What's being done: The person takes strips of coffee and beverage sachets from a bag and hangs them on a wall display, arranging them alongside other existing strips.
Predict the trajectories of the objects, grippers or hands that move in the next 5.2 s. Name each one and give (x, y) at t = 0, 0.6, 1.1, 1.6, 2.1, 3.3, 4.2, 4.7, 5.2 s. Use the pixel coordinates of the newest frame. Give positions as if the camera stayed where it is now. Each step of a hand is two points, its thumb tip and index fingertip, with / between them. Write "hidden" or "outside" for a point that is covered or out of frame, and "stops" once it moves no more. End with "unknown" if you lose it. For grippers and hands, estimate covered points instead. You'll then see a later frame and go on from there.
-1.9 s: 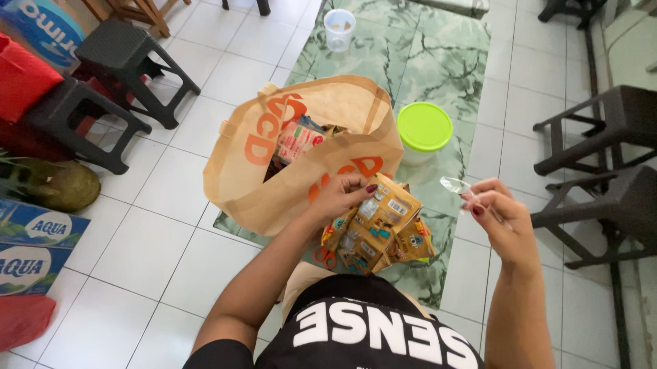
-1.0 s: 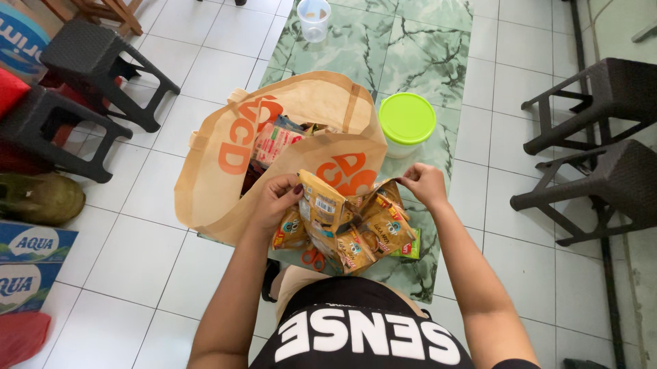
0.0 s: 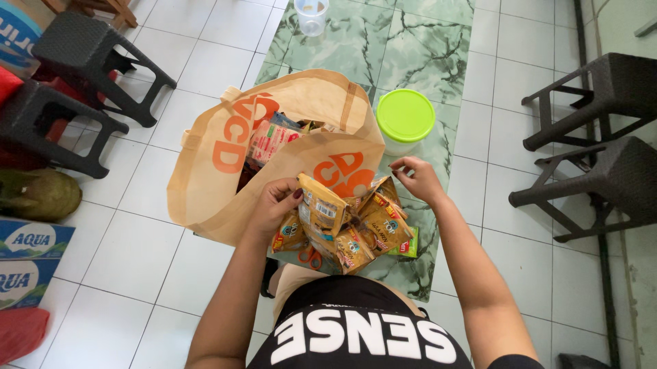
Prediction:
gold TOP coffee sachet strip: (347, 225) (354, 228) (345, 233) (307, 244) outside outside outside outside outside
left hand: (301, 193)/(304, 196) (323, 192)/(328, 195) (309, 189)/(310, 191) (235, 178)/(253, 166) (257, 238)/(273, 235) outside outside outside outside
right hand: (394, 174)/(392, 166) (385, 196)/(386, 173) (396, 198)/(394, 196) (435, 231)/(433, 225) outside outside outside outside outside

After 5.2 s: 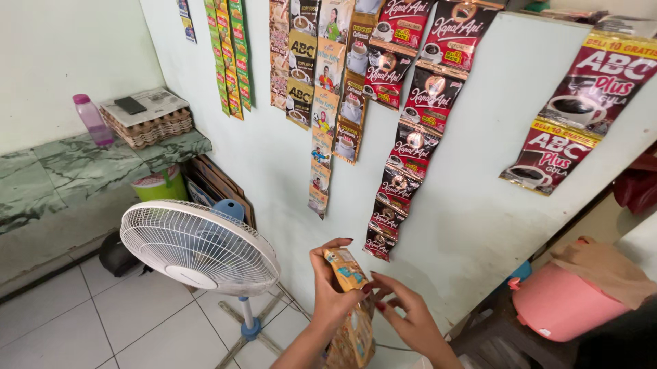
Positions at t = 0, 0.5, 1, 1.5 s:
gold TOP coffee sachet strip: (351, 302) (336, 309) (346, 301) (348, 278)
left hand: (366, 285)/(337, 244) (340, 290)/(324, 255) (336, 331)/(342, 309) (348, 276)/(340, 239)
right hand: (379, 310)/(374, 272) (351, 309)/(350, 292) (362, 290)/(359, 283) (353, 277)/(387, 221)

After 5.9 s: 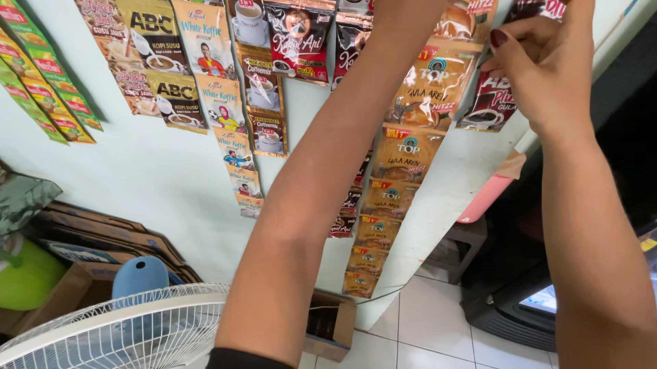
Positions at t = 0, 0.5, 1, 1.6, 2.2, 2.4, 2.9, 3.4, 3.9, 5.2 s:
gold TOP coffee sachet strip: (406, 149) (393, 150) (376, 151) (226, 266) (226, 266) (319, 213) (306, 214) (345, 215) (330, 232) (396, 219)
right hand: (504, 40)/outside (501, 107)/(538, 60) (535, 212)/(546, 190) (405, 243)/(397, 240) (372, 254)/(336, 213) (380, 277)/(343, 212) (366, 250)/(337, 212) (391, 273)/(360, 238) (395, 278)/(359, 244) (415, 259)/(414, 238)

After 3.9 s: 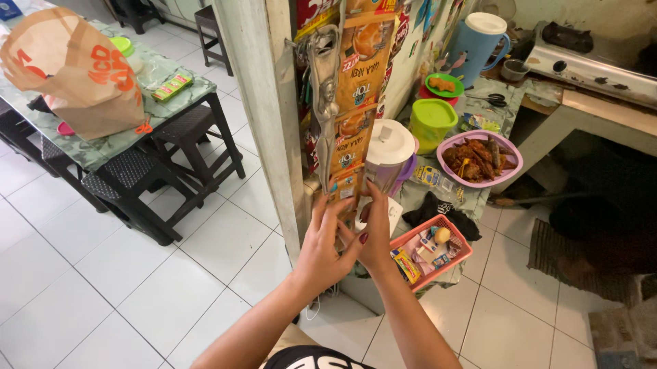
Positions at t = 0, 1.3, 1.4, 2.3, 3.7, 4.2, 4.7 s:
gold TOP coffee sachet strip: (356, 108) (346, 132) (351, 133) (367, 176) (395, 102) (428, 162) (396, 172)
left hand: (356, 238)/(346, 201) (332, 235)/(343, 201) (335, 233)/(344, 201) (357, 263)/(368, 237) (216, 117)/(217, 100) (322, 14)/outside (358, 18)/outside
right hand: (337, 223)/(367, 183) (341, 226)/(358, 227) (344, 230)/(361, 233) (385, 323)/(387, 315) (390, 186)/(409, 142) (437, 170)/(450, 143) (430, 157)/(462, 125)

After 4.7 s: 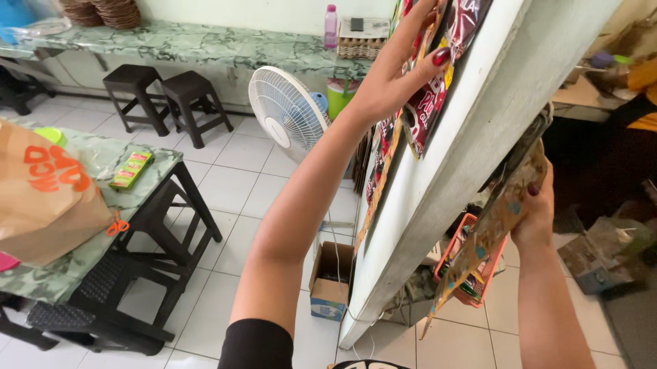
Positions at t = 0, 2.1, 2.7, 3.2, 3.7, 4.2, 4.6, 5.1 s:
gold TOP coffee sachet strip: (503, 210) (351, 151) (362, 177) (376, 190) (554, 114) (525, 142) (566, 103) (565, 66)
right hand: (524, 185)/(530, 145) (517, 77)/(511, 58) (494, 87)/(496, 67) (454, 155)/(453, 135) (461, 165)/(468, 112) (440, 139)/(460, 98) (440, 176)/(466, 93) (441, 169)/(459, 95)

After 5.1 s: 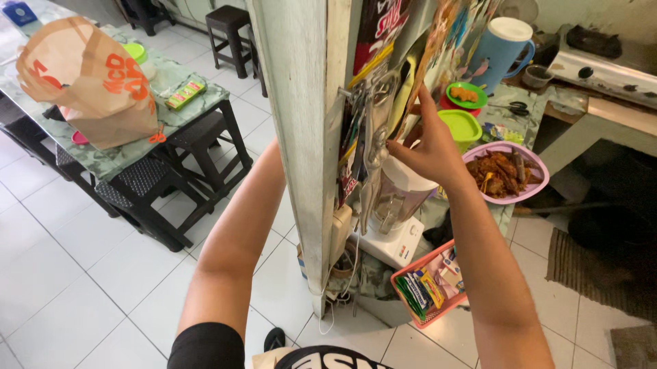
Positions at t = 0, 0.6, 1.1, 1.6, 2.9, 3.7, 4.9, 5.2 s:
gold TOP coffee sachet strip: (431, 56) (414, 40) (441, 28) (441, 28) (432, 18) (443, 14) (489, 63) (478, 48)
pale yellow sachet: (404, 90) (404, 90) (404, 90) (404, 90) (379, 78) (358, 70) (365, 82) (370, 81)
left hand: (326, 90)/(337, 81) (308, 103)/(317, 93) (287, 142)/(284, 119) (287, 160)/(291, 147) (265, 160)/(278, 155) (252, 167)/(260, 153) (378, 137)/(334, 102) (373, 123)/(363, 101)
right hand: (392, 146)/(423, 81) (364, 148)/(398, 82) (381, 144)/(389, 126) (370, 129)/(392, 94) (362, 122)/(387, 124) (347, 131)/(376, 93) (418, 117)/(435, 106) (410, 127)/(432, 101)

